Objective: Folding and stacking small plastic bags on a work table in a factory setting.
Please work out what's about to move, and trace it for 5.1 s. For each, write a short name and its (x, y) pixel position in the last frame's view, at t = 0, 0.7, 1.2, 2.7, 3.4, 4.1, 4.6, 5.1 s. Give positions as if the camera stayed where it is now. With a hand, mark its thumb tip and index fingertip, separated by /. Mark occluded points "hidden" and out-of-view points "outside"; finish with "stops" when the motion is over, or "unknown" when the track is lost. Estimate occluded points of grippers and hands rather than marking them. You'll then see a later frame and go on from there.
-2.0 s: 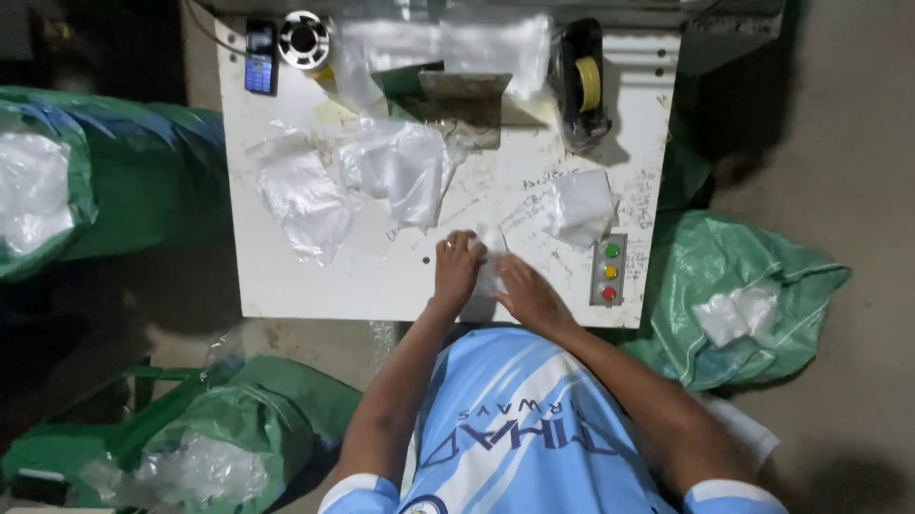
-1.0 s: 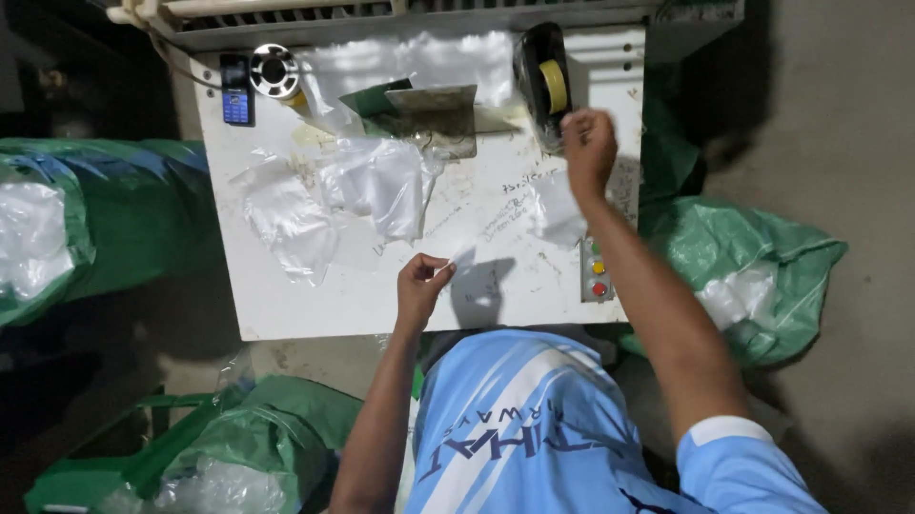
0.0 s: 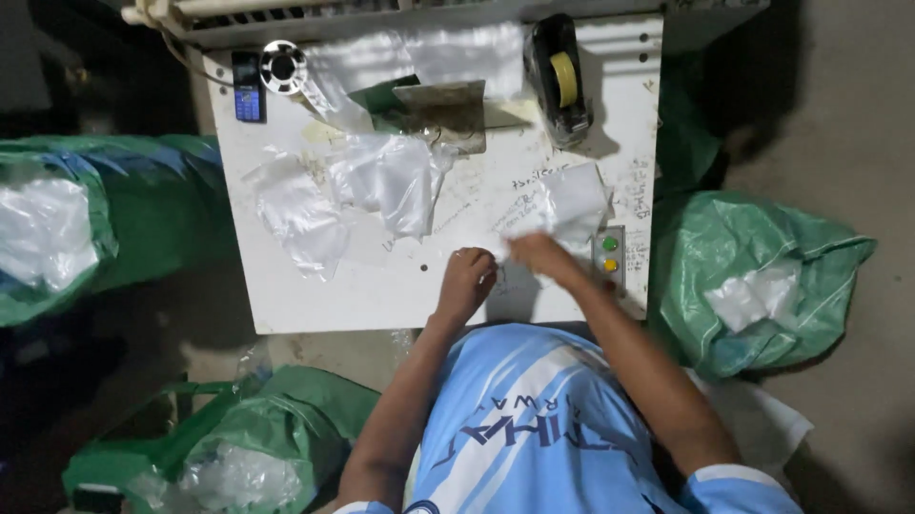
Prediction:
folded plastic bag packet: (499, 263) (521, 255) (567, 194) stops
folded plastic bag packet: hidden hidden (416, 210) (486, 298) (470, 245) (474, 251) (474, 249) (507, 256)
left hand: (493, 272)/(493, 269) (497, 250)/(508, 235) (418, 202)/(409, 196) (480, 289)/(475, 278) (465, 260)/(458, 258) (471, 261)/(467, 259) (474, 260)/(469, 260) (495, 261)/(490, 258)
right hand: (510, 242)/(509, 255) (515, 266)/(524, 248) (530, 245)/(538, 224) (492, 285)/(501, 284) (570, 92)/(584, 107) (575, 138)/(585, 146) (602, 152)/(609, 160) (509, 253)/(517, 264)

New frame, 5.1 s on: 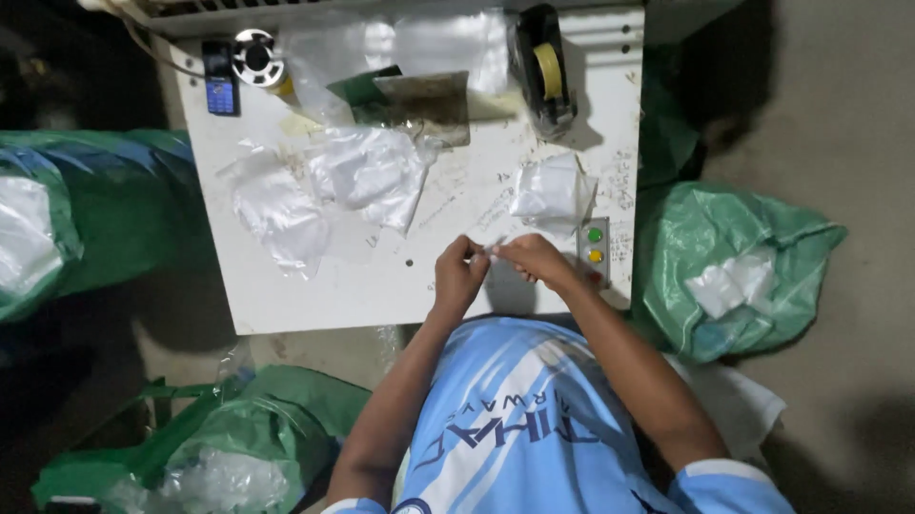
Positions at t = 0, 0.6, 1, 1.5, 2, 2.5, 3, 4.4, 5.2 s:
folded plastic bag packet: (493, 251) (534, 193) hidden hidden hidden hidden hidden hidden hidden
stack of folded plastic packets: (553, 198) (550, 213) (535, 229) (685, 171) hidden hidden hidden hidden hidden
bundle of clear plastic bags: hidden hidden hidden hidden (477, 75) (491, 93) (555, 183) (448, 267) (476, 260)
bundle of clear plastic bags: hidden hidden hidden hidden (315, 89) (259, 130) (483, 220) (475, 213) (475, 213)
left hand: (482, 257)/(477, 254) (535, 208)/(507, 207) (524, 237)/(508, 222) (491, 216)/(483, 213) (272, 91)/(285, 114) (295, 159)/(261, 169) (467, 225)/(435, 193) (438, 253)/(449, 258) (386, 263)/(384, 265)
right hand: (495, 248)/(503, 259) (545, 208)/(545, 160) (520, 238)/(537, 211) (679, 161)/(699, 169) (492, 115)/(505, 111) (506, 110)/(506, 106) (558, 186)/(581, 178) (450, 280)/(453, 254) (468, 264)/(479, 264)

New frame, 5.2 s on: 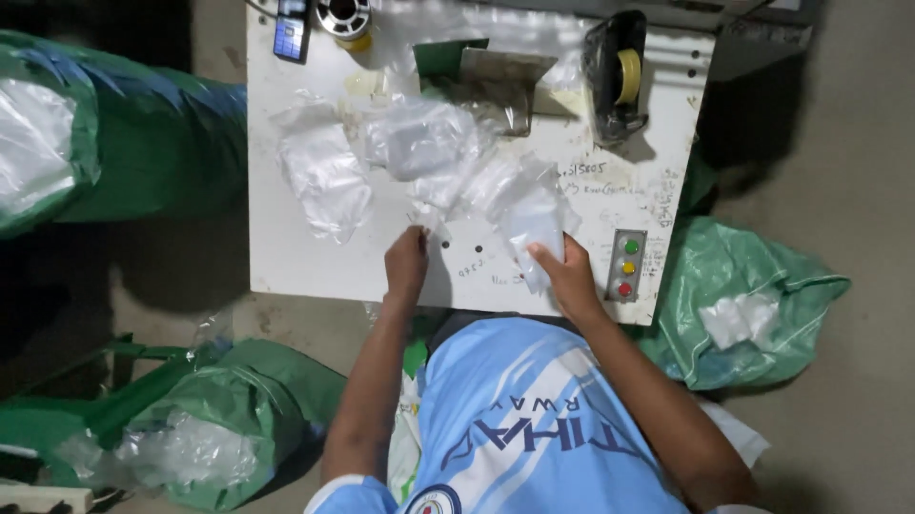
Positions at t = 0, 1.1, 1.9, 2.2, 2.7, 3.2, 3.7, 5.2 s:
bundle of clear plastic bags: (535, 243) (477, 271) (464, 260) (463, 272) (465, 296) (473, 284) (497, 256) (623, 199)
single clear plastic bag: (433, 211) (453, 259) hidden hidden hidden hidden hidden hidden
left hand: (424, 237)/(421, 238) (470, 263)/(465, 262) (469, 286)/(459, 252) (457, 260)/(459, 239) (457, 287)/(455, 278) (471, 273)/(468, 273) (485, 259)/(487, 259) (522, 222)/(469, 214)
right hand: (528, 244)/(536, 247) (468, 258)/(475, 242) (465, 265)/(474, 263) (468, 269)/(466, 234) (470, 281)/(472, 272) (478, 270)/(479, 250) (637, 102)/(640, 123) (551, 227)/(569, 194)

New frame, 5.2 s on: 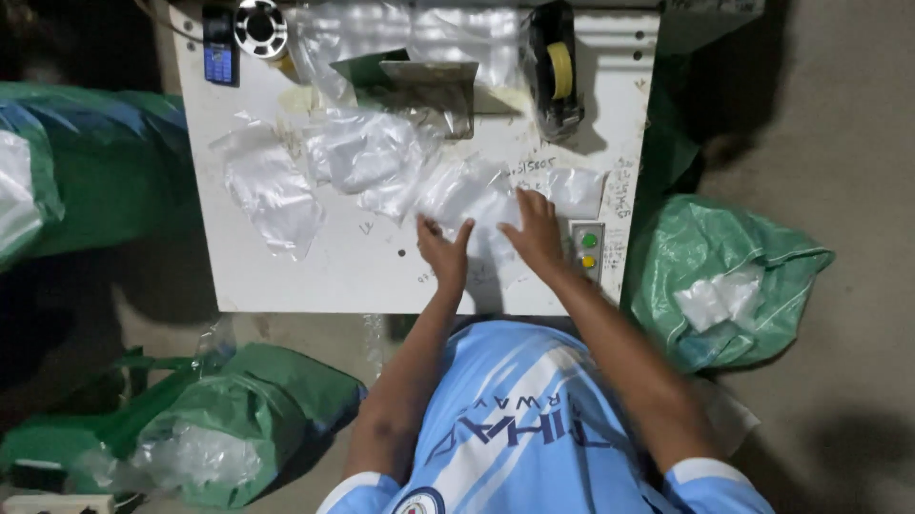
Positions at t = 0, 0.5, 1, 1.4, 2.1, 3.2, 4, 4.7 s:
bundle of clear plastic bags: (472, 204) (480, 231) (477, 293) (459, 257) (462, 248) (459, 239) (471, 231) (467, 243)
single clear plastic bag: hidden hidden hidden hidden (311, 218) (425, 236) hidden hidden
left hand: (471, 221)/(419, 217) (491, 257)/(469, 246) (458, 261)/(450, 271) (407, 238)/(413, 239) (336, 227)/(335, 234) (452, 246)/(440, 266) (467, 255)/(463, 224) (456, 241)/(454, 236)
right hand: (501, 224)/(517, 188) (494, 269)/(523, 194) (479, 298)/(482, 285) (431, 265)/(442, 254) (425, 255)/(443, 247) (458, 238)/(468, 215) (473, 245)/(483, 234) (471, 274)/(467, 251)

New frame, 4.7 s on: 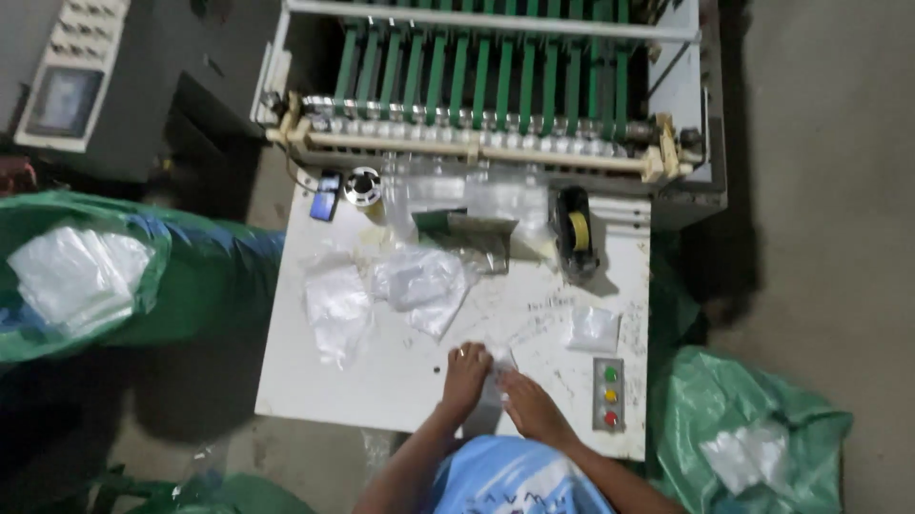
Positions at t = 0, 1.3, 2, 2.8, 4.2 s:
bundle of clear plastic bags: (497, 374) (488, 349) (516, 367) (590, 318) (590, 321)
folded plastic bag packet: hidden hidden hidden (443, 309) (481, 407)
left hand: (490, 370)/(488, 365) (483, 356)/(482, 352) (509, 372)/(510, 370) (448, 333)/(449, 335) (481, 394)/(479, 382)
right hand: (503, 403)/(500, 380) (582, 244)/(585, 264) (514, 361)/(522, 376) (554, 346)/(557, 342) (497, 399)/(496, 363)

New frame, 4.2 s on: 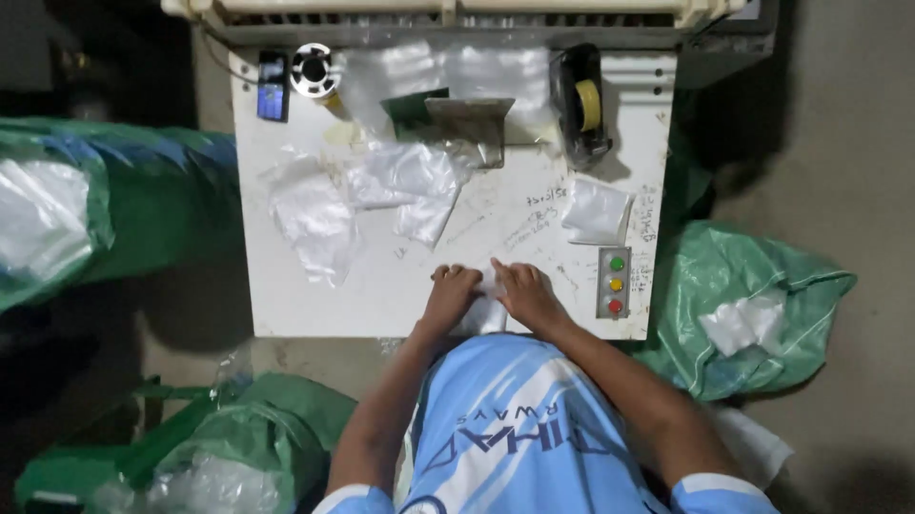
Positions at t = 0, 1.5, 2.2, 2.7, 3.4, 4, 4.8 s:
bundle of clear plastic bags: (598, 217) (598, 217) (598, 217) (580, 224) (736, 174) hidden hidden
bundle of clear plastic bags: (598, 211) (598, 211) (598, 211) (579, 219) (736, 174) hidden hidden
folded plastic bag packet: (483, 304) (493, 262) (542, 288) (580, 214) (736, 174) hidden hidden
bundle of clear plastic bags: hidden hidden hidden hidden hidden (355, 71) (354, 156)
bundle of clear plastic bags: hidden hidden hidden hidden hidden (510, 54) (529, 173)
left hand: (481, 292)/(479, 281) (497, 271)/(495, 269) (532, 260)/(526, 258) (581, 211)/(556, 208) (572, 210)/(567, 215) (328, 96)/(325, 118) (385, 172)/(349, 166)
right hand: (498, 297)/(495, 262) (591, 160)/(590, 172) (545, 253)/(560, 262) (577, 241)/(594, 212) (721, 204)/(736, 207) (552, 107)/(547, 108) (548, 211)/(569, 191)

